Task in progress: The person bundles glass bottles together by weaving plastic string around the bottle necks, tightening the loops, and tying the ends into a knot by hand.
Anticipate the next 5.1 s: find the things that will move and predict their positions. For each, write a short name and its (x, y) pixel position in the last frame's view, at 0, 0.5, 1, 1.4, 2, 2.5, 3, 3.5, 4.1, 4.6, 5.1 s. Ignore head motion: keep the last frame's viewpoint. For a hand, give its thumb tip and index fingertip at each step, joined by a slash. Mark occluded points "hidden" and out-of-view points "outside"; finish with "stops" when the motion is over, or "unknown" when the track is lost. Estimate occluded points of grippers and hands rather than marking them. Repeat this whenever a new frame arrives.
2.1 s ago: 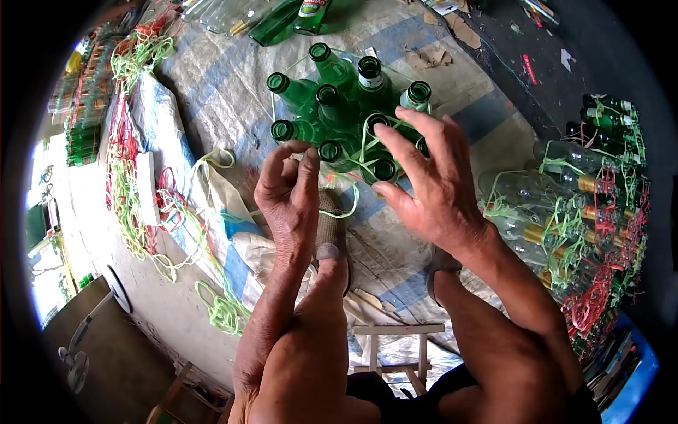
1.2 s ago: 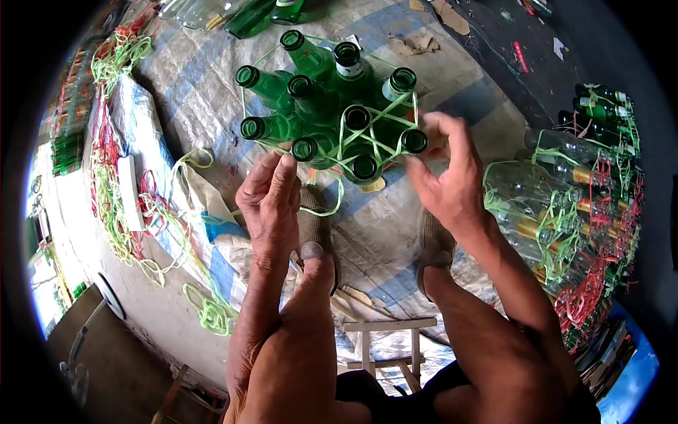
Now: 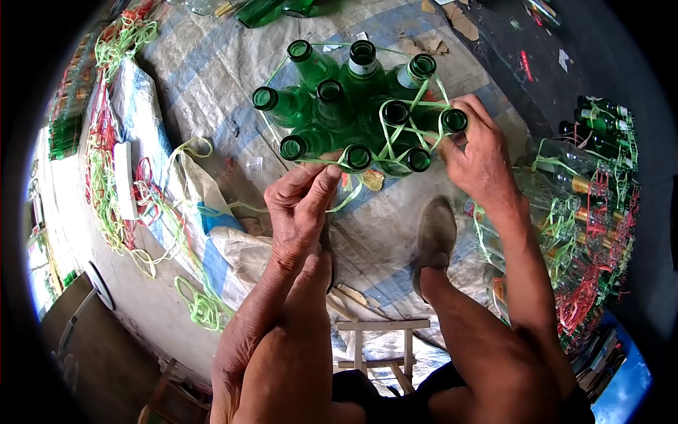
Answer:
bundle of green glass bottles: (358, 108) (360, 108) (327, 94) stops
light green plastic string: (335, 164) (335, 162) (332, 163) (332, 166) (320, 160) (317, 158) (316, 159) (327, 158) (337, 150) (338, 145) (334, 136)
left hand: (335, 172)/(338, 161) (334, 169)/(335, 160) (331, 170)/(332, 164) (326, 173)/(328, 175) (324, 159)/(326, 166) (321, 155)/(328, 165) (321, 157)/(328, 171) (328, 158)/(332, 174) (331, 158)/(337, 170) (333, 159)/(337, 169) (331, 158)/(337, 162)
right hand: (442, 136)/(446, 109) (438, 138)/(445, 109) (481, 135)/(471, 111) (386, 139)/(358, 131) (355, 153)/(340, 157) (352, 149)/(343, 153) (350, 149)/(338, 145) (354, 146)/(330, 142) (380, 122)/(369, 114) (362, 110)/(352, 100) (357, 89)/(341, 73)

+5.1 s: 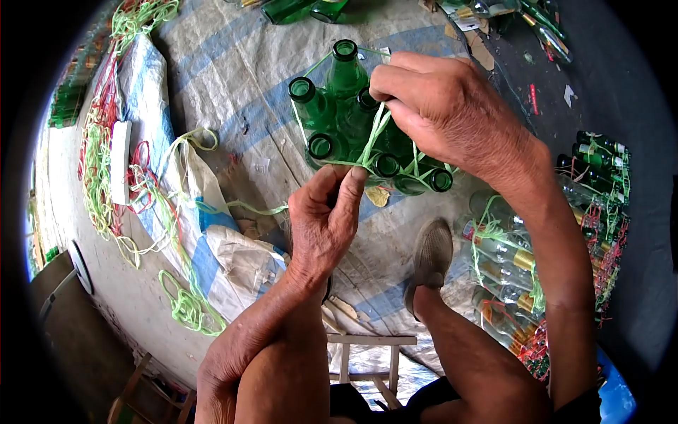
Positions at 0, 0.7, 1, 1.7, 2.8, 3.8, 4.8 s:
light green plastic string: (369, 151) (364, 145) (363, 146) (360, 148) (347, 162) (340, 165) (314, 134)
left hand: (360, 172)/(363, 176) (353, 163)/(356, 170) (353, 163)/(357, 168) (350, 167)/(353, 172) (341, 175)/(345, 179) (320, 181)/(321, 179) (303, 133)/(297, 127)
right hand: (400, 108)/(392, 89) (383, 70)/(371, 60) (373, 70)/(368, 60) (376, 69)/(370, 65) (366, 170)/(371, 102) (371, 161)/(369, 101) (376, 163)/(368, 102)

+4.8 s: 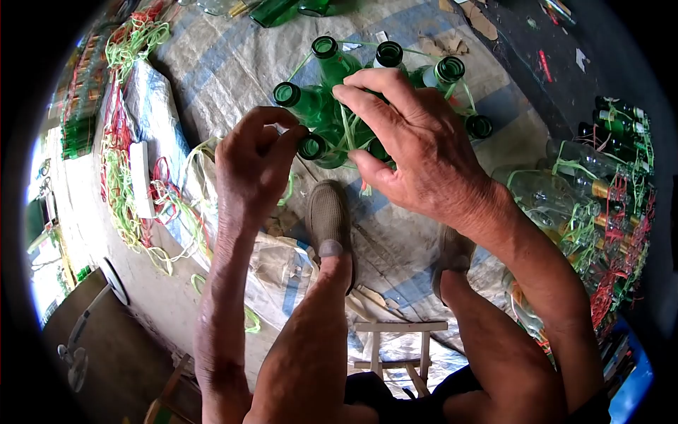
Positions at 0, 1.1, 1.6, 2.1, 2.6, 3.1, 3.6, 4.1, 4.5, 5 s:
bundle of green glass bottles: (337, 104) (388, 106) (411, 116) (430, 125) (381, 120) stops
light green plastic string: (307, 131) (294, 131) (354, 180) (394, 201) (393, 198) (386, 195) (381, 192) (384, 192) (396, 193) (400, 188)
left hand: (295, 132)/(290, 128) (291, 135)/(301, 136) (349, 183)/(349, 193) (393, 211)/(397, 198) (389, 202)/(391, 196) (382, 190)/(383, 204) (382, 181)/(387, 203) (384, 181)/(386, 205) (386, 187)/(387, 207) (391, 195)/(392, 202)
right hand: (370, 152)/(347, 93) (427, 178)/(440, 143) (481, 150)/(480, 121) (500, 140)/(495, 110) (519, 143)/(501, 114) (420, 175)/(406, 179) (419, 181)/(396, 185) (410, 172)/(404, 175) (425, 165)/(430, 165) (451, 155)/(450, 156)

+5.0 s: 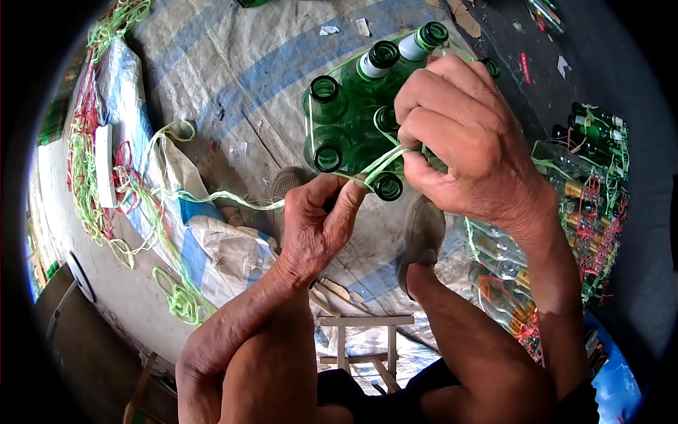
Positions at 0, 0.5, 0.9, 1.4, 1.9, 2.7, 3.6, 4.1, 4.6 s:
light green plastic string: (373, 173) (376, 169) (374, 168) (372, 165) (370, 164) (350, 177) (338, 142) (334, 128) (313, 125)
left hand: (361, 181)/(361, 189) (361, 182)/(359, 194) (361, 182)/(354, 197) (359, 182)/(356, 196) (356, 177)/(356, 193) (341, 184)/(336, 196) (328, 156)/(323, 156) (319, 124)/(314, 119) (310, 132)/(304, 120)
right hand: (431, 140)/(433, 139) (423, 140)/(423, 131) (427, 123)/(428, 117) (417, 92)/(410, 83) (407, 88)/(400, 76) (398, 173)/(405, 124) (365, 193)/(378, 189) (364, 181)/(379, 178) (389, 184)/(398, 169)

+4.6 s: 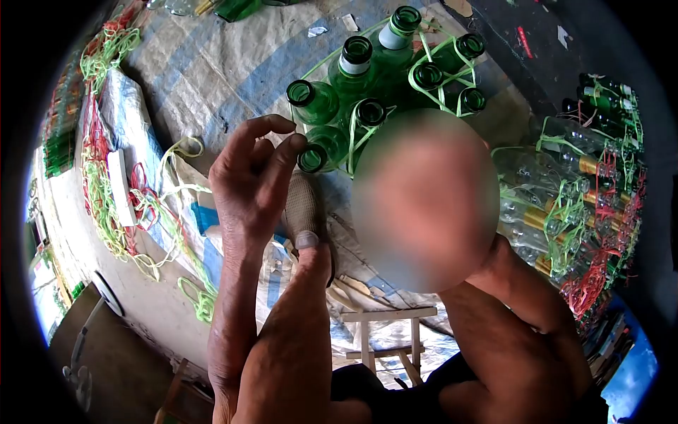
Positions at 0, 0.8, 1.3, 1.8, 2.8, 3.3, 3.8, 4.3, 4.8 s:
bundle of green glass bottles: (381, 93) (381, 93) (394, 101) (405, 100) (392, 97) stops
light green plastic string: (298, 131) (296, 138) (333, 176) (387, 190) (363, 180) (366, 179) (385, 183) (390, 177) (386, 170)
left hand: (295, 139)/(289, 128) (294, 144)/(305, 138) (332, 182)/(338, 179) (385, 200)/(389, 187) (369, 174)/(360, 197) (369, 174)/(359, 192) (379, 183)/(360, 197) (374, 187)/(366, 184) (371, 189)/(366, 184)
right hand: (380, 180)/(381, 165) (373, 188)/(378, 155) (422, 190)/(423, 158) (475, 174)/(469, 140) (415, 174)/(386, 177) (404, 166)/(391, 166) (422, 169)/(425, 165) (456, 148)/(461, 142) (452, 114)/(449, 106)

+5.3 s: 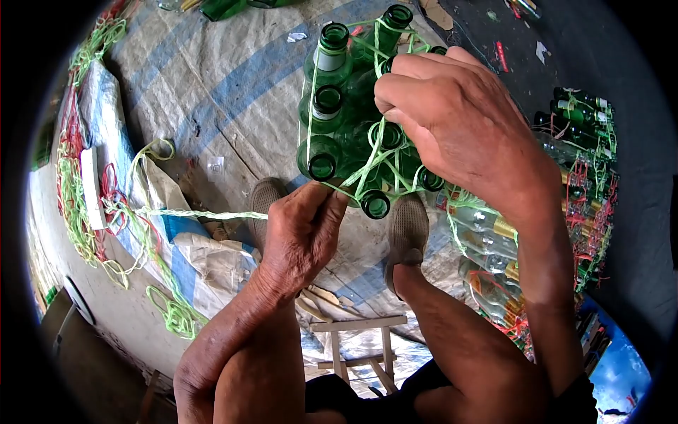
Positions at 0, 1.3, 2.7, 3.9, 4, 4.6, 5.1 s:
bundle of green glass bottles: (362, 106) (362, 106) (362, 106) (375, 111) (376, 110) (354, 105) (351, 103)
light green plastic string: (356, 182) (329, 190) (341, 146) (311, 149) (314, 157) (359, 184) (354, 177)
left hand: (344, 197)/(338, 198) (322, 196)/(327, 191) (324, 139)/(322, 134) (313, 154)/(310, 163) (313, 163)/(312, 167) (353, 195)/(356, 185) (349, 184)/(348, 183)
right hand: (410, 109)/(410, 105) (368, 214)/(373, 192) (367, 209)/(364, 184) (425, 180)/(434, 155) (429, 176)/(438, 151) (455, 114)/(445, 82) (415, 166)/(386, 158)

